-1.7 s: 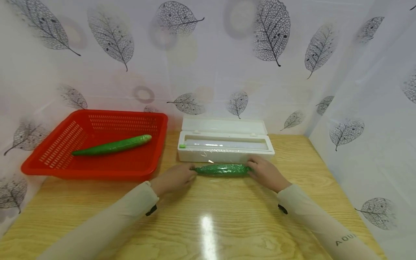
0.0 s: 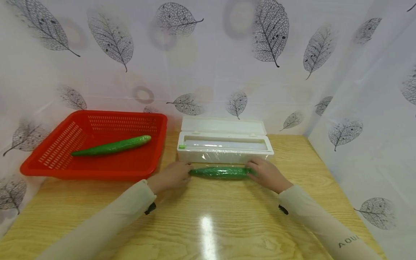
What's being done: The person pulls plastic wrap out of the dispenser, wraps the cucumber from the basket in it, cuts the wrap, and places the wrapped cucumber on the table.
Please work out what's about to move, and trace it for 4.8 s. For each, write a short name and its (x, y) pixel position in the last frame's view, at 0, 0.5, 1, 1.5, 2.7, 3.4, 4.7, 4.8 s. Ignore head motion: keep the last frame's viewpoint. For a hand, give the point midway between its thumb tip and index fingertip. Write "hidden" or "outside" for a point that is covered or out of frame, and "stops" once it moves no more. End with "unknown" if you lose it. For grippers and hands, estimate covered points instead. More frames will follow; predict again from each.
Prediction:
small green slide cutter: (181, 147) hidden hidden hidden (189, 147) (241, 150) (267, 151) (268, 150)
left hand: (189, 174) (187, 149) (187, 148) (186, 147) (188, 150) stops
right hand: (245, 171) (201, 150) (182, 145) (184, 147) (192, 149) (241, 151) (268, 151) (269, 151)

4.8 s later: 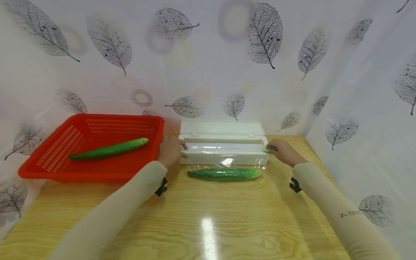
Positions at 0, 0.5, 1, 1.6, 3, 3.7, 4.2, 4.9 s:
green cucumber: (225, 174) (225, 174) (223, 183) (221, 195) (227, 207) (227, 208) stops
clear plastic wrap sheet: (225, 165) (225, 165) (220, 174) (215, 184) (229, 196) (230, 196) (223, 196) (219, 198)
left hand: (187, 153) (187, 152) (188, 151) (188, 148) (215, 211) (215, 212) (211, 200) (189, 191)

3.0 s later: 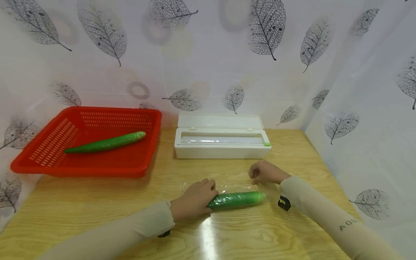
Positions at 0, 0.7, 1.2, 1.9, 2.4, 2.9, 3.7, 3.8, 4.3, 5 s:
green cucumber: (226, 201) (225, 203) (224, 203) (223, 202) (222, 201) (222, 196) (224, 192) (223, 191) (224, 187) (224, 182)
clear plastic wrap sheet: (228, 191) (229, 191) (222, 192) (218, 193) (217, 192) (218, 187) (225, 188) (224, 188) (225, 185) (225, 181)
left hand: (214, 206) (214, 207) (209, 195) (188, 186) (180, 191) (182, 184) (217, 192) (216, 191) (217, 189) (217, 181)
right hand: (252, 182) (252, 175) (242, 196) (240, 200) (240, 200) (239, 196) (239, 189) (242, 190) (249, 189) (251, 184)

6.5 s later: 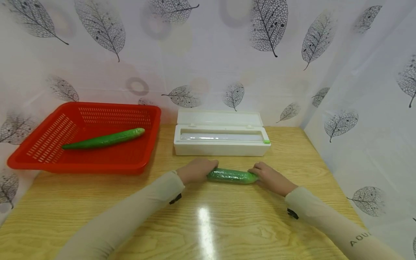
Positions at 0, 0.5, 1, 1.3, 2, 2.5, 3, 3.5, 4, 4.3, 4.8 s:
left hand: (211, 174) (211, 172) (213, 173) (214, 172) (211, 172) (196, 177) (201, 178) (198, 178) (200, 183) (201, 186) (196, 175)
right hand: (252, 177) (253, 176) (256, 181) (256, 180) (237, 176) (242, 176) stops

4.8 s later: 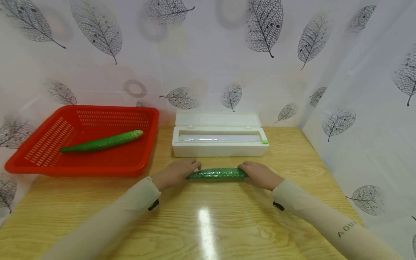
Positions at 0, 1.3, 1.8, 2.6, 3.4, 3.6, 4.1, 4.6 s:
left hand: (195, 176) (194, 165) (191, 167) (193, 165) (193, 169) (193, 170) (209, 168) (210, 165)

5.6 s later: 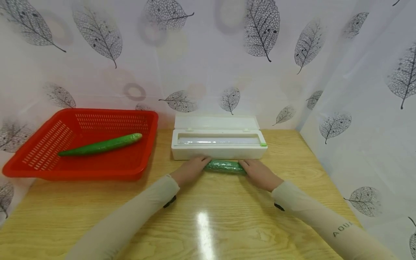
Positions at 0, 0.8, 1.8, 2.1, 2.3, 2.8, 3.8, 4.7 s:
green cucumber: (221, 167) (222, 171) (228, 176) (233, 178) (247, 178) (293, 167) (294, 152) (291, 154)
clear plastic wrap sheet: (221, 167) (222, 171) (228, 176) (233, 178) (247, 178) (293, 167) (294, 152) (291, 154)
left hand: (210, 162) (204, 168) (204, 175) (211, 178) (216, 174) (193, 147) (144, 155) (144, 156)
right hand: (241, 166) (243, 174) (248, 179) (252, 181) (264, 181) (307, 175) (304, 162) (299, 163)

